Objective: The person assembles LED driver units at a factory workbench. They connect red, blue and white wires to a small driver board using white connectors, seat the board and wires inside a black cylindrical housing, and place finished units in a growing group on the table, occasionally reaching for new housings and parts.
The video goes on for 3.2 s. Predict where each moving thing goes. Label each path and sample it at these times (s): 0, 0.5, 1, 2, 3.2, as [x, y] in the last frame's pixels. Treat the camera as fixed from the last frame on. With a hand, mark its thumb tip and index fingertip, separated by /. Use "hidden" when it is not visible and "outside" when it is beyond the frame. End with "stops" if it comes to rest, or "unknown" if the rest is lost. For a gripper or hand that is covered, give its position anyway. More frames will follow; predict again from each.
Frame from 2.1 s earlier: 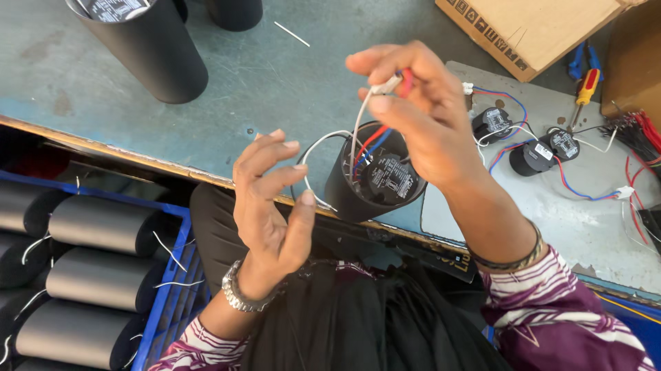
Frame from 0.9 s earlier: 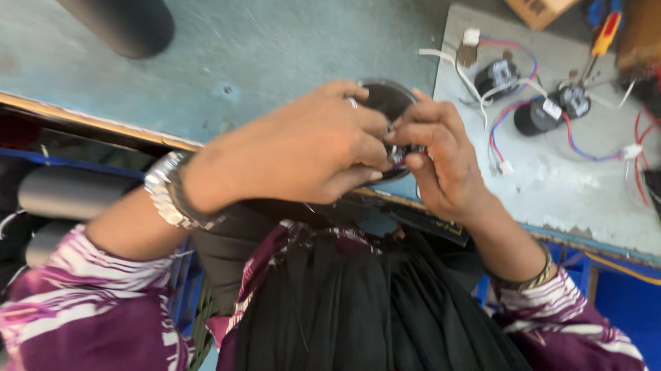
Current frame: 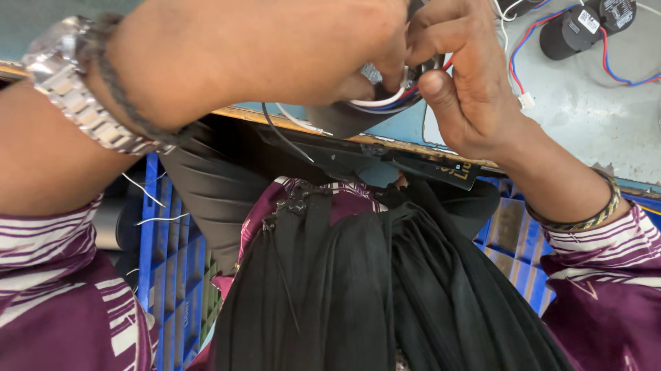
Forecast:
black cylindrical housing: [374, 88] [368, 99] [369, 89] [356, 90] [373, 59]
round black LED driver with wires: [384, 74] [388, 85] [397, 61] [401, 63] [382, 48]
left hand: [371, 92]/[394, 77] [371, 79]/[365, 57] [374, 68]/[380, 33] [372, 57]/[380, 40] [349, 58]/[346, 37]
right hand: [421, 73]/[419, 51] [424, 96]/[411, 65] [424, 95]/[397, 103] [413, 97]/[416, 89] [379, 147]/[365, 115]

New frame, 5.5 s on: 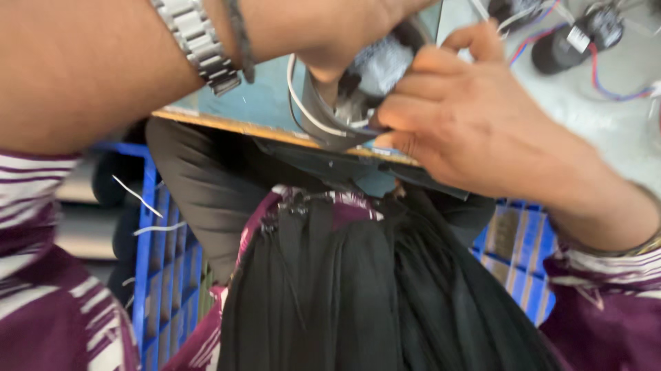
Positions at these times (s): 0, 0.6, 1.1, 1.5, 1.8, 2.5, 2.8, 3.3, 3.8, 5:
black cylindrical housing: [356, 93] [366, 87] outside stops
round black LED driver with wires: [380, 66] [382, 68] outside stops
black cylindrical housing: hidden hidden hidden hidden hidden outside outside outside [350, 68] [350, 68]
left hand: [335, 102]/outside [242, 71]/[217, 24] [316, 128]/[307, 121] [311, 121]/[309, 111] [319, 82]/[323, 73] [441, 24]/[439, 17] [440, 22]/[441, 17] [443, 119]/[457, 85] [299, 142]/[289, 123] [388, 50]/[393, 37]
right hand: [396, 143]/[406, 131] [348, 152]/[361, 113] [300, 126]/[280, 90] [311, 118]/[288, 97] [317, 98]/[299, 67] outside outside outside [607, 32]/[624, 16] unknown

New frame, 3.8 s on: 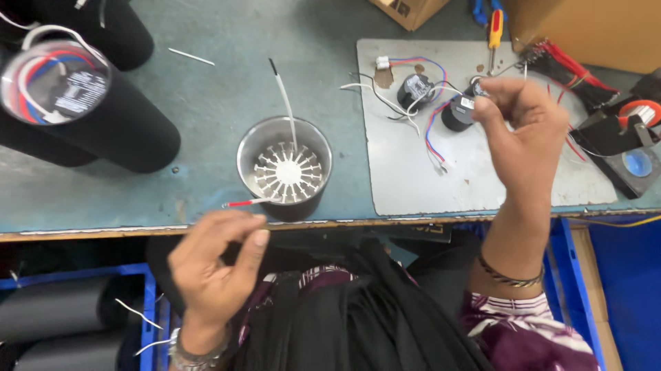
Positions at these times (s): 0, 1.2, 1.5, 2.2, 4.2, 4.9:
round black LED driver with wires: [480, 88] hidden hidden hidden [374, 126] [383, 122]
left hand: [271, 228]/[260, 215] [315, 150]/[316, 141] [323, 147]/[321, 142] [324, 158]/[321, 163] unknown

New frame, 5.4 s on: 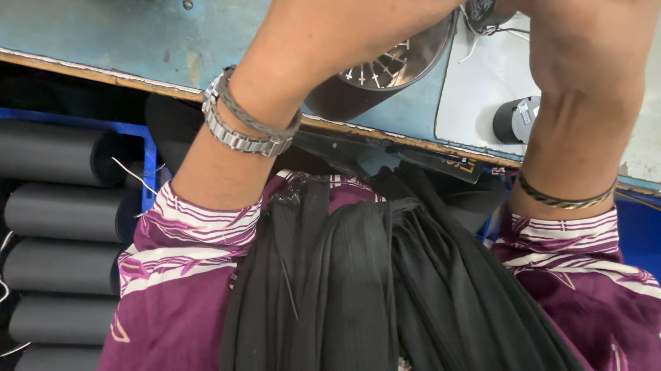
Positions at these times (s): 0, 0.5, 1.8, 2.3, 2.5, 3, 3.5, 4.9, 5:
black cylindrical housing: [377, 62] [377, 62] [377, 62] [377, 62] [377, 62] [377, 62] [377, 62] [401, 55] [393, 56]
round black LED driver with wires: [487, 10] [486, 3] outside outside [474, 6] [524, 14] [644, 30] [502, 58] [485, 39]
right hand: outside outside outside [476, 42]/outside [456, 35]/outside outside outside/[659, 7] [519, 111]/[513, 15] [496, 95]/outside

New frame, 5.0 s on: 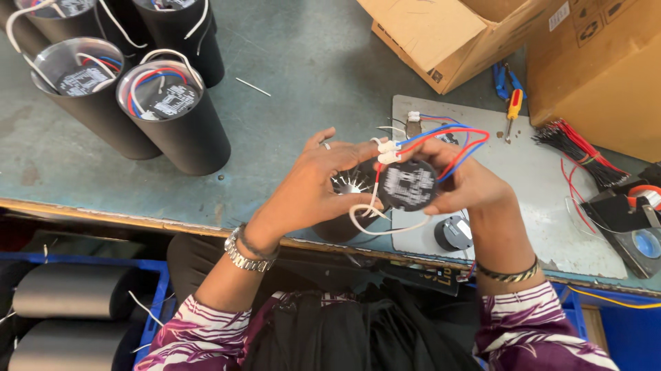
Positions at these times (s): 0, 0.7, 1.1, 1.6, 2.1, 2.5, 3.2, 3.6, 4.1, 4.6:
black cylindrical housing: [349, 198] [363, 197] [357, 195] [353, 190] stops
round black LED driver with wires: [410, 184] [366, 189] [359, 192] [349, 196] stops
left hand: [375, 208]/[378, 149] [378, 198]/[377, 166] [383, 195]/[375, 182] [334, 190]/[334, 183] [375, 207]/[356, 184] [307, 199]/[308, 200] [354, 228]/[355, 218] [420, 254]/[414, 239] [392, 309]/[402, 275] [329, 201]/[325, 175]
right hand: [429, 217]/[401, 161] [382, 159]/[391, 121] [416, 155]/[457, 88] [397, 151]/[395, 146] [410, 157]/[415, 138] [418, 159]/[439, 146] [406, 173]/[434, 149] [396, 166]/[411, 124] [376, 170]/[360, 150] [340, 193]/[343, 179]

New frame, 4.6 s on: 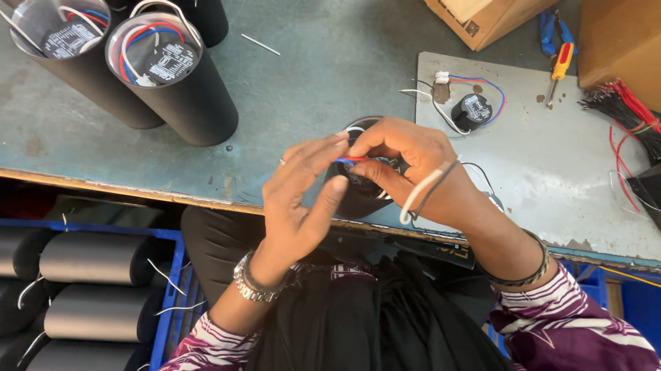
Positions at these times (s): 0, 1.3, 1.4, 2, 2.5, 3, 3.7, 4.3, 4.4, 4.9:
black cylindrical housing: [369, 173] [367, 171] [366, 171] [375, 164] [368, 165] [369, 167] [368, 159] [370, 174] [367, 173] [360, 174]
left hand: [345, 176]/[341, 148] [364, 156]/[361, 131] [363, 161]/[360, 135] [371, 202]/[365, 153] [361, 221]/[345, 169] [351, 206]/[336, 166] [366, 206]/[360, 143] [366, 207]/[357, 170] [369, 206]/[355, 169] [364, 205]/[342, 167]
right hand: [357, 167]/[361, 152] [372, 171]/[375, 143] [375, 169]/[371, 150] [389, 179]/[382, 158] [377, 183]/[366, 173] [355, 242]/[364, 188] [366, 227]/[364, 157] [368, 233]/[364, 156] [367, 229]/[361, 157] [370, 223]/[378, 171]

